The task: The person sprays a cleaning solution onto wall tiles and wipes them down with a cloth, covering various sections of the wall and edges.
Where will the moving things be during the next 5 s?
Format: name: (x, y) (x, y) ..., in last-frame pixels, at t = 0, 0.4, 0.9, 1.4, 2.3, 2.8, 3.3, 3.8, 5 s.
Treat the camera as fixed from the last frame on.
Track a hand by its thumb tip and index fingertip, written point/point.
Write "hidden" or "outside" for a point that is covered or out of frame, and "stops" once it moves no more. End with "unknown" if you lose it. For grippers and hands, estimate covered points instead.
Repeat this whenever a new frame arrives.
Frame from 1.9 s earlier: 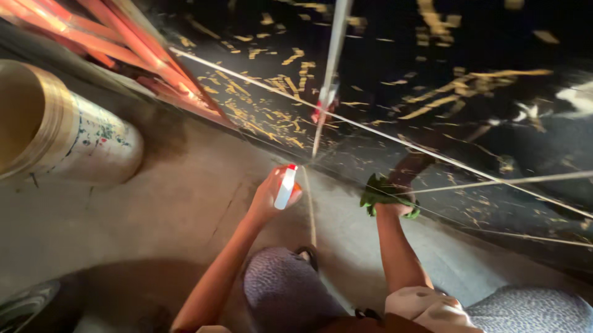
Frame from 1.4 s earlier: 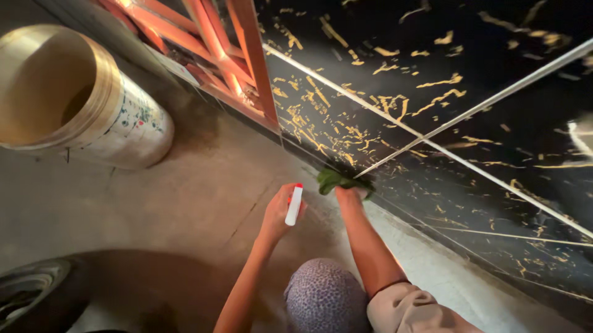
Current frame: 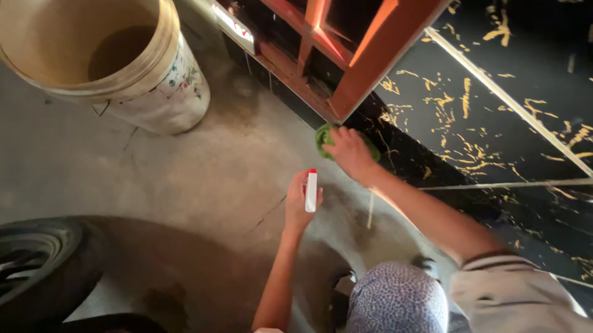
spray bottle with white and red trigger head: (311, 191) (306, 189) (306, 190) (303, 177) (300, 180) (303, 181) (301, 172) (301, 160) (268, 145)
green cleaning cloth: (339, 142) (384, 176) (333, 130) (355, 138) (349, 133) (343, 118) (376, 153) (365, 139) (287, 92)
left hand: (321, 189)/(311, 173) (314, 184)/(305, 170) (315, 186)/(304, 171) (312, 174)/(299, 158) (310, 175)/(293, 161) (312, 176)/(295, 163) (310, 172)/(294, 155) (310, 163)/(296, 144) (277, 141)/(265, 129)
right hand: (338, 156)/(331, 147) (390, 190)/(379, 177) (337, 149)/(330, 133) (356, 157)/(353, 144) (347, 156)/(343, 141) (343, 137)/(337, 122) (364, 157)/(364, 156) (350, 159)/(349, 155) (294, 109)/(289, 96)

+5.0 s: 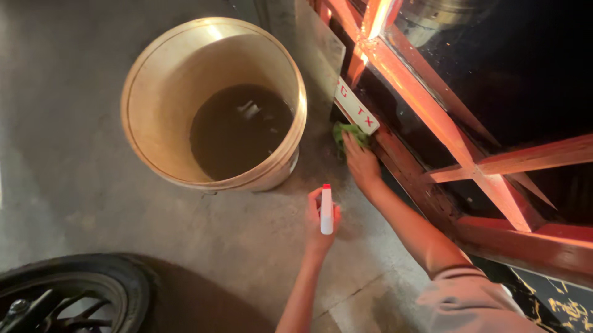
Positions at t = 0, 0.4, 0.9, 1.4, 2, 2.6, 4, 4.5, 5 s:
spray bottle with white and red trigger head: (326, 210) (326, 205) (326, 209) (333, 215) (352, 222) (358, 233) (372, 254) (373, 279) outside
green cleaning cloth: (349, 138) (388, 179) (353, 136) (385, 208) (429, 256) (401, 235) (423, 251) (453, 260) outside
left hand: (338, 206)/(325, 189) (338, 203)/(326, 186) (336, 206)/(325, 188) (344, 214)/(334, 195) (364, 223)/(356, 203) (368, 235)/(363, 215) (384, 255)/(376, 231) (393, 279)/(378, 249) outside
right hand: (354, 159)/(350, 142) (387, 200)/(381, 182) (356, 157)/(351, 138) (389, 225)/(382, 207) (429, 274)/(420, 255) (396, 247)/(391, 231) (421, 274)/(411, 256) (460, 276)/(487, 240) outside

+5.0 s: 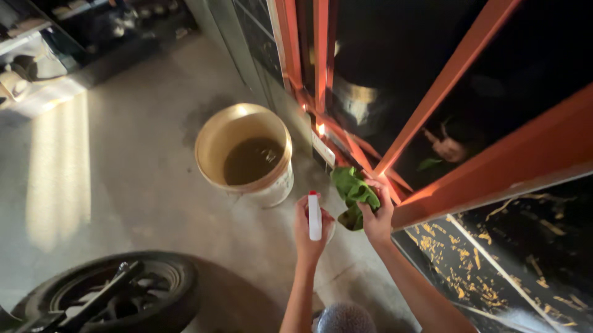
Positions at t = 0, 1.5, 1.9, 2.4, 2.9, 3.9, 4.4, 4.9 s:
spray bottle with white and red trigger head: (315, 216) outside hidden hidden hidden hidden hidden hidden
green cleaning cloth: (354, 195) outside outside hidden hidden hidden hidden hidden
left hand: (329, 216)/(315, 197) outside unknown
right hand: (359, 199)/(366, 184) outside unknown

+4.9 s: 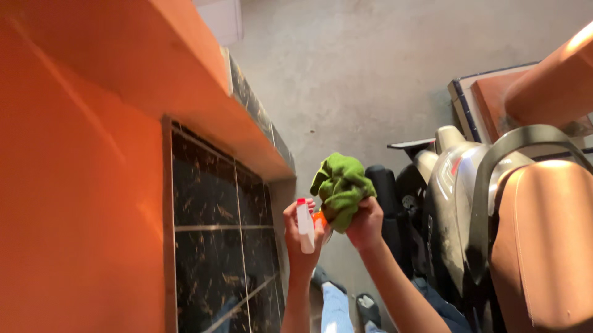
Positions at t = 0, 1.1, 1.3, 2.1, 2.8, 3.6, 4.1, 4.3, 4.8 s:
spray bottle with white and red trigger head: (309, 226) (261, 162) (260, 158) (257, 155) (257, 146) (251, 135) (259, 133) (259, 128) (267, 136)
green cleaning cloth: (342, 190) (258, 102) (246, 95) (245, 87) (246, 89) (249, 100) (234, 69) (240, 71) (255, 98)
left hand: (319, 221)/(302, 202) (267, 156)/(249, 147) (266, 152)/(250, 144) (265, 151)/(251, 144) (262, 142)/(249, 131) (254, 130)/(239, 117) (264, 128)/(250, 116) (264, 124)/(249, 113) (270, 131)/(261, 126)
right hand: (364, 197)/(348, 184) (264, 108)/(258, 99) (249, 99)/(250, 76) (248, 101)/(248, 79) (247, 102)/(247, 83) (247, 114)/(243, 98) (231, 88)/(229, 68) (236, 88)/(233, 69) (257, 109)/(252, 96)

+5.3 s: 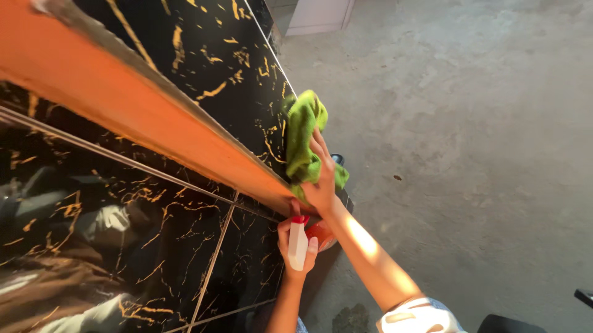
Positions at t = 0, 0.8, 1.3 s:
spray bottle with white and red trigger head: (302, 242) (325, 225) (327, 221)
green cleaning cloth: (307, 141) (347, 146) (356, 173)
left hand: (313, 238)/(298, 221) (337, 225)/(326, 203) (335, 220)/(327, 202)
right hand: (300, 168)/(303, 139) (343, 164)/(353, 136) (353, 184)/(356, 174)

